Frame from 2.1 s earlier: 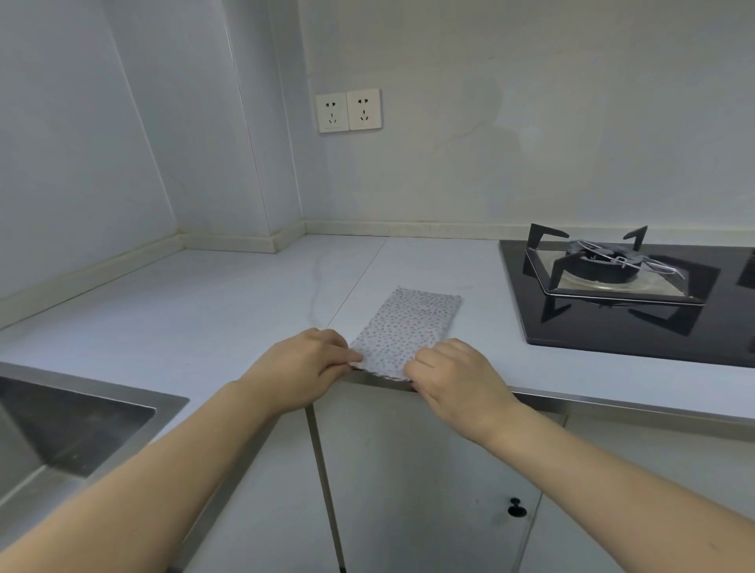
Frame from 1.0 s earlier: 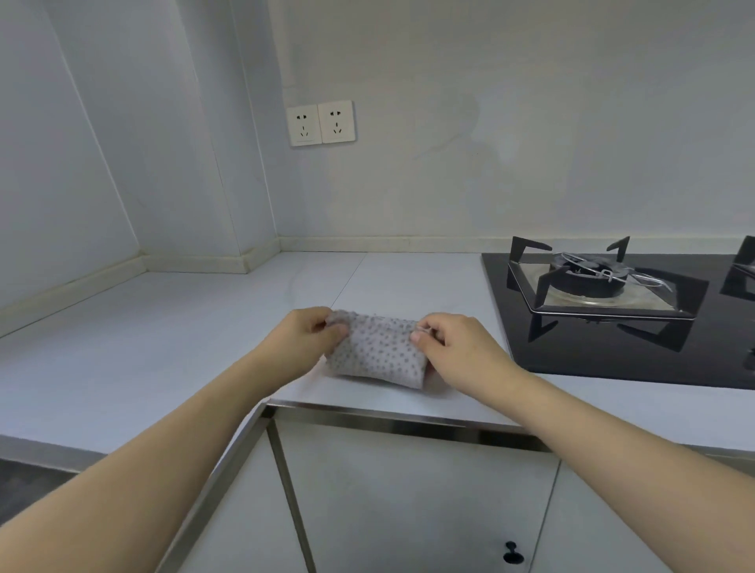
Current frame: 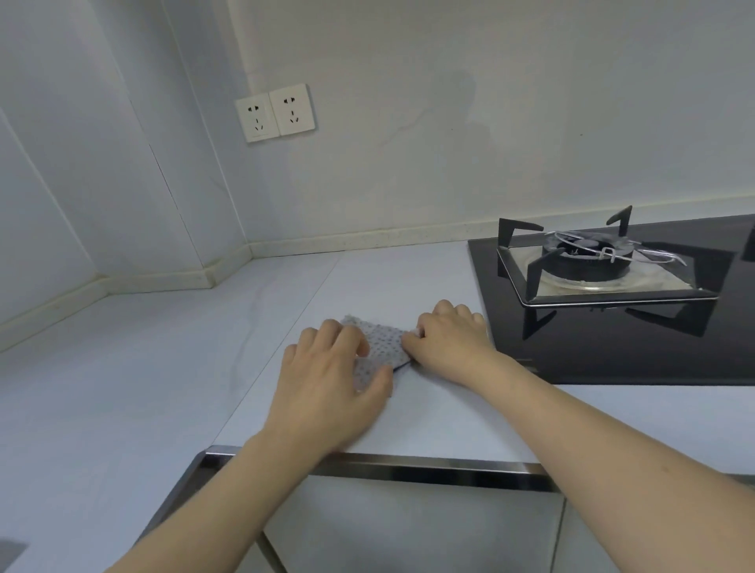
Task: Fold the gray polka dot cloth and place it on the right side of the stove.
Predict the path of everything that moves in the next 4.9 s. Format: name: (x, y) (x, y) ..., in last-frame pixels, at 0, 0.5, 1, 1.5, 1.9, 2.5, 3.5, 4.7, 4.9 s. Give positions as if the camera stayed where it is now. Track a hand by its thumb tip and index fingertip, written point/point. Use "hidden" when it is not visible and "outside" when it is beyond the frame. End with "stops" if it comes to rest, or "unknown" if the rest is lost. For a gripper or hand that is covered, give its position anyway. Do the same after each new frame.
gray polka dot cloth with red patch: (377, 348) (371, 352) (377, 351) (371, 359) (351, 360) (349, 361) (379, 364) (380, 340) (389, 338)
left hand: (387, 363)/(366, 351) (367, 383)/(357, 360) (388, 373)/(361, 379) (391, 406)/(365, 366) (315, 346)/(326, 331) (317, 332)/(313, 355) (352, 377)/(359, 365) (333, 327)/(337, 350) (341, 311)/(341, 333)
right hand: (409, 329)/(420, 334) (417, 336)/(429, 341) (422, 331)/(431, 335) (414, 334)/(428, 335) (349, 372)/(360, 329) (349, 380)/(360, 340) (419, 347)/(424, 344) (412, 348)/(408, 341) (419, 319)/(412, 323)

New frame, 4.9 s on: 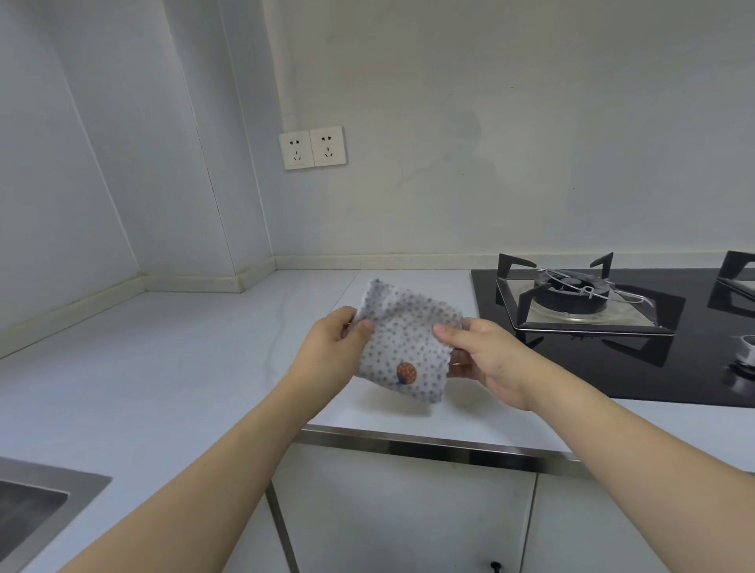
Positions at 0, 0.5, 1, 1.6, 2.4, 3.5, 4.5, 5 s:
gray polka dot cloth with red patch: (405, 341) (413, 366) (412, 336) (563, 207) outside outside outside outside
left hand: (371, 317)/(368, 335) (375, 326)/(380, 329) (390, 300)/(385, 321) (519, 174)/(521, 195) outside outside outside outside
right hand: (430, 329)/(423, 333) (431, 348)/(426, 358) (433, 310)/(429, 310) (595, 193)/(586, 205) outside outside outside outside

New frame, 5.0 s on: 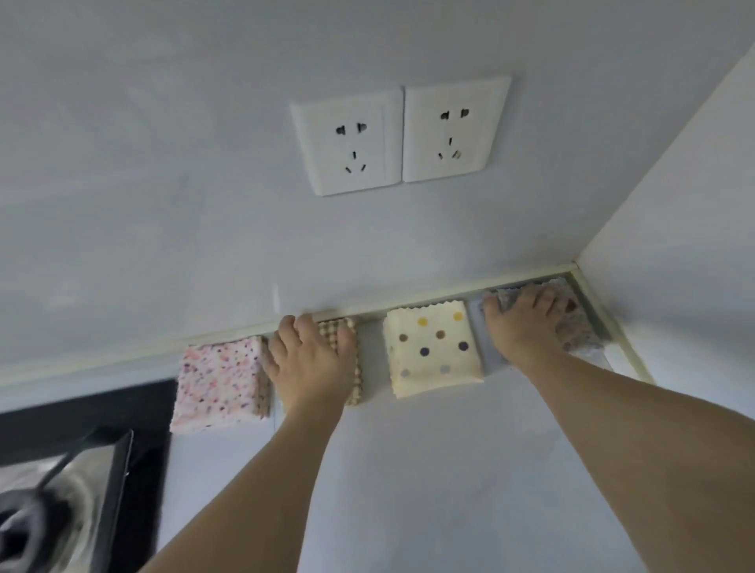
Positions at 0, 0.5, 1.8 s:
gray polka dot cloth with red patch: (557, 317) (542, 322) (515, 334)
pink floral cloth: (219, 384) (223, 381) (254, 375)
cream cloth with colored dots: (432, 347) (432, 347) (411, 351)
left hand: (340, 327)/(309, 320) (298, 342)/(244, 357) (335, 342)/(280, 343)
right hand: (490, 292)/(539, 285) (463, 297)/(514, 300) (442, 314)/(481, 302)

